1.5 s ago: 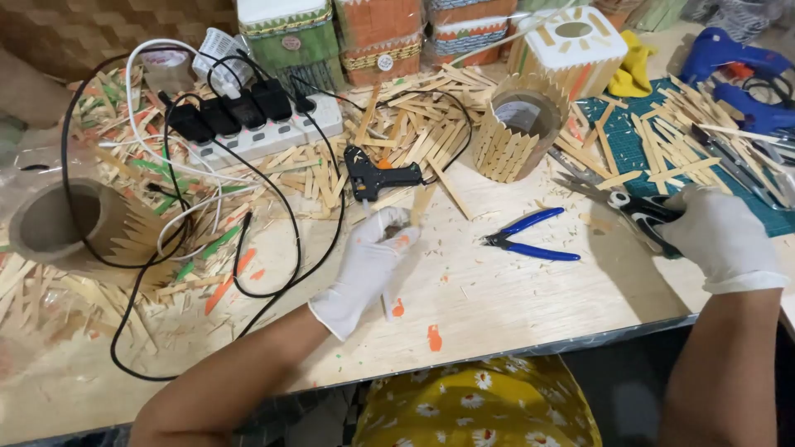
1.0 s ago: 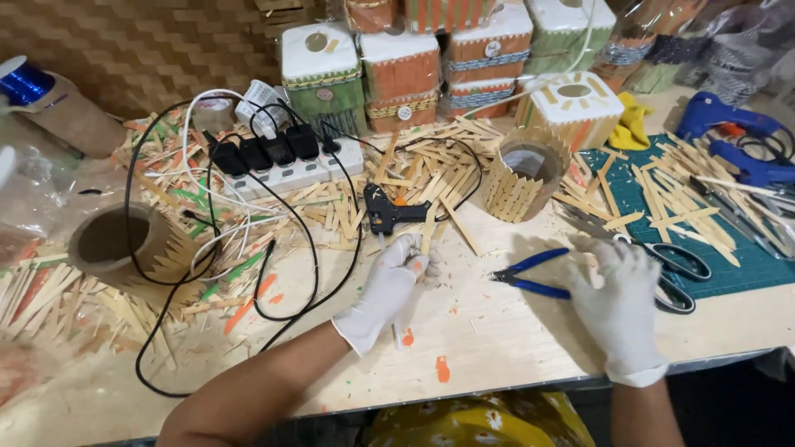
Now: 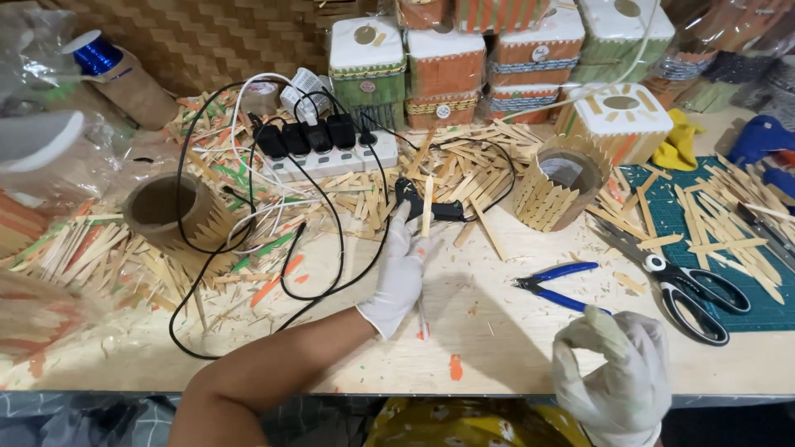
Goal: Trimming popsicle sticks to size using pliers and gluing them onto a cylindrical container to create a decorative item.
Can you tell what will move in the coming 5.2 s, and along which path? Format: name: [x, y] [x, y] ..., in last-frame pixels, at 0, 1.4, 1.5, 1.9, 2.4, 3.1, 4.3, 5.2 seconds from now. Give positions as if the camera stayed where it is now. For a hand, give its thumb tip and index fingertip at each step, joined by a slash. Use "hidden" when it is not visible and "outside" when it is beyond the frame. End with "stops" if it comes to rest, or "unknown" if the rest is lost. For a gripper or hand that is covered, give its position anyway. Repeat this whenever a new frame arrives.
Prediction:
blue-handled cutting pliers: [544, 284] [515, 244] [496, 238] [473, 256] [475, 265] stops
notched wooden popsicle stick: [427, 207] [454, 190] [449, 188] [457, 199] [458, 209] [448, 215] [451, 217] [443, 223]
left hand: [426, 241]/[407, 202] [436, 224]/[418, 185] [436, 225]/[418, 187] [443, 236]/[427, 198] [456, 251]/[444, 226] [456, 256]/[440, 215] [456, 249]/[449, 225] [446, 233]/[437, 231]
right hand: [567, 370]/[573, 356] [533, 271]/[520, 248] [523, 261]/[501, 249] [485, 266]/[467, 272] [490, 284]/[482, 258] [483, 277]/[466, 268] [490, 279]/[475, 268] [486, 278]/[479, 289]

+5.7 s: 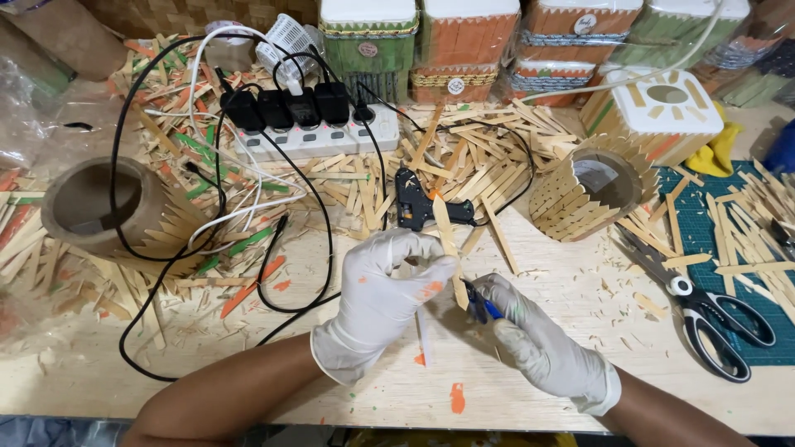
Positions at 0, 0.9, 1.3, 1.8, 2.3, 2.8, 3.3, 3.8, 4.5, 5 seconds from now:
blue-handled cutting pliers: [481, 303] [484, 301] [511, 291] [520, 281] [517, 282] [494, 282] [490, 283] [489, 291] [494, 283] [557, 250]
notched wooden popsicle stick: [450, 251] [450, 248] [439, 237] [475, 273] [471, 269] [461, 254] [464, 257] [468, 268] [474, 302] [481, 290]
left hand: [451, 259]/[442, 255] [453, 261]/[445, 250] [441, 249]/[435, 247] [475, 281]/[472, 274] [471, 278]/[469, 273] [456, 267]/[454, 256] [461, 271]/[454, 260] [465, 278]/[458, 270] [475, 307]/[474, 296] [479, 306]/[476, 287]
right hand: [501, 326]/[462, 297] [499, 321]/[476, 320] [490, 298]/[489, 292] [491, 297]/[487, 294] [494, 295]/[491, 297] [504, 301]/[488, 303] [502, 301]/[486, 298] [501, 303]/[489, 318] [507, 297]/[494, 298] [510, 266]/[512, 261]

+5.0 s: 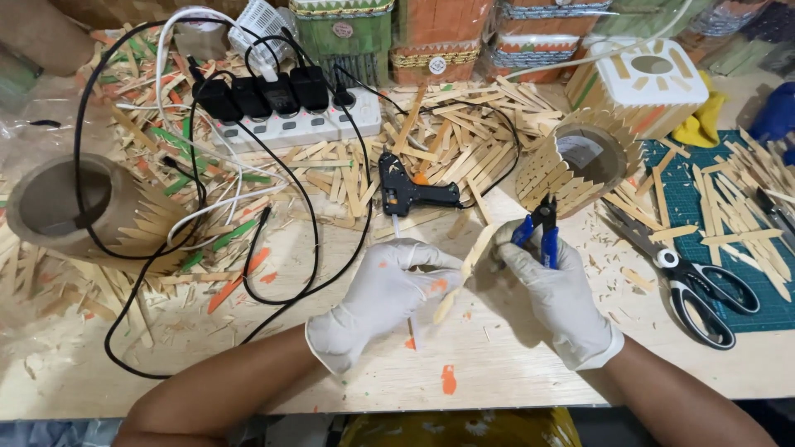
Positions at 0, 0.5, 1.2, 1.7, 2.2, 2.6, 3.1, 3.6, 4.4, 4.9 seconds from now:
blue-handled cutting pliers: [539, 228] [511, 252] [493, 260] [481, 269] [480, 274] [485, 275] [484, 279] [486, 268] [520, 252] [514, 256]
notched wooden popsicle stick: [465, 272] [453, 262] [433, 228] [444, 208] [445, 213] [443, 214] [457, 235] [452, 238] [455, 222] [481, 251]
left hand: [463, 288]/[460, 270] [445, 266]/[445, 252] [453, 253]/[457, 251] [448, 245]/[436, 264] [449, 253]/[440, 249] [448, 255]/[440, 251] [449, 255]/[441, 255] [444, 278]/[444, 279] [451, 264]/[444, 258] [472, 282]/[463, 262]
right hand: [493, 247]/[495, 242] [461, 268]/[472, 265] [481, 282]/[471, 282] [484, 288]/[471, 274] [482, 289]/[477, 289] [478, 283]/[483, 282] [475, 282]/[470, 274] [480, 277]/[494, 249] [473, 265]/[477, 248] [458, 268]/[470, 265]

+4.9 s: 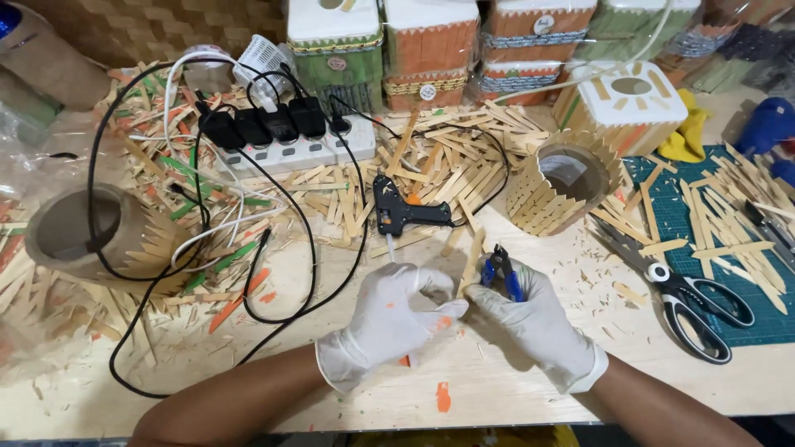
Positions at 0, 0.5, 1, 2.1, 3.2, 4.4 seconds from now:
blue-handled cutting pliers: [502, 271] [471, 271] [461, 285] [464, 288] [475, 301] [474, 273]
notched wooden popsicle stick: [470, 266] [437, 245] [443, 257] [445, 263] [449, 285] [451, 273]
left hand: [461, 297]/[453, 277] [435, 262]/[437, 256] [443, 273]/[432, 276] [447, 277]/[430, 294] [449, 301]/[443, 293] [452, 295]/[448, 282]
right hand: [448, 283]/[460, 280] [477, 284]/[468, 298] [467, 295]/[457, 307] [470, 298]/[464, 322] [473, 310]/[463, 292] [478, 273]/[453, 267]

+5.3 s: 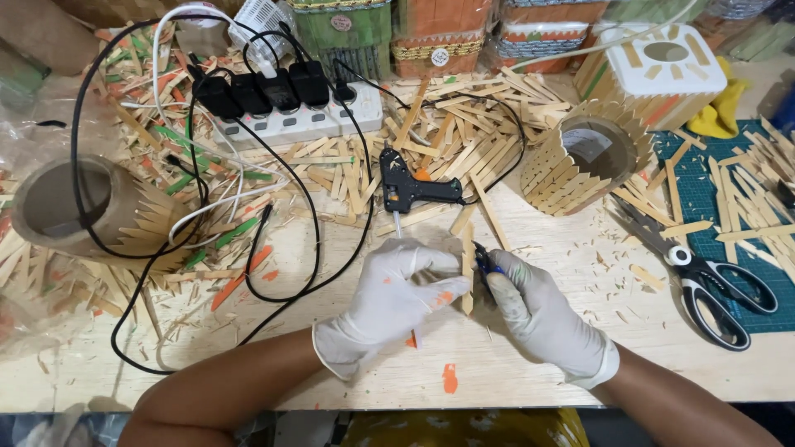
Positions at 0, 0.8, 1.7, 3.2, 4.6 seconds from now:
blue-handled cutting pliers: [486, 267] [472, 280] [477, 285] [512, 315] [518, 307]
notched wooden popsicle stick: [467, 267] [457, 273] [461, 299] [452, 255] [474, 300]
left hand: [467, 282]/[459, 267] [457, 266]/[453, 259] [461, 279]/[451, 284] [446, 240]/[440, 230] [454, 269]/[456, 258]
right hand: [491, 278]/[490, 295] [485, 290]/[468, 302] [490, 298]/[465, 270] [498, 344]/[514, 286] [489, 336]/[493, 336]

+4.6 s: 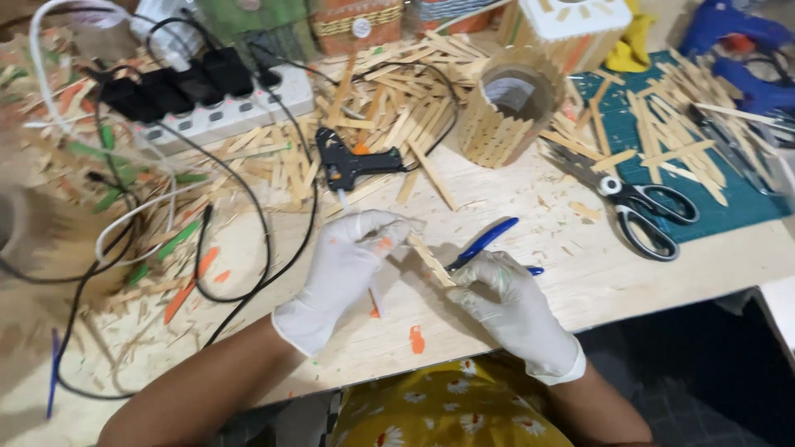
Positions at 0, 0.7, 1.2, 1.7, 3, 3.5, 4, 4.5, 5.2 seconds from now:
notched wooden popsicle stick: [431, 260] [478, 293] [342, 152] [311, 139] [343, 152] [356, 157] [375, 195] [375, 181] [380, 184]
black hot glue gun: [342, 160] [342, 160] [342, 160] [349, 157] [397, 120] [409, 95] [403, 129] [399, 133] [399, 141]
left hand: [407, 233]/[408, 222] [452, 312]/[457, 309] [336, 195]/[328, 182] [320, 182]/[315, 173] [349, 192]/[340, 182] [355, 202]/[349, 195] [381, 231]/[373, 223] [385, 228]/[378, 219] [386, 225]/[378, 224]
right hand: [451, 291]/[455, 290] [527, 281]/[523, 280] [447, 236]/[447, 202] [376, 183]/[366, 137] [412, 140]/[425, 172] [395, 143]/[405, 148] [383, 168]/[396, 140] [385, 169]/[400, 136] [386, 167]/[396, 140]

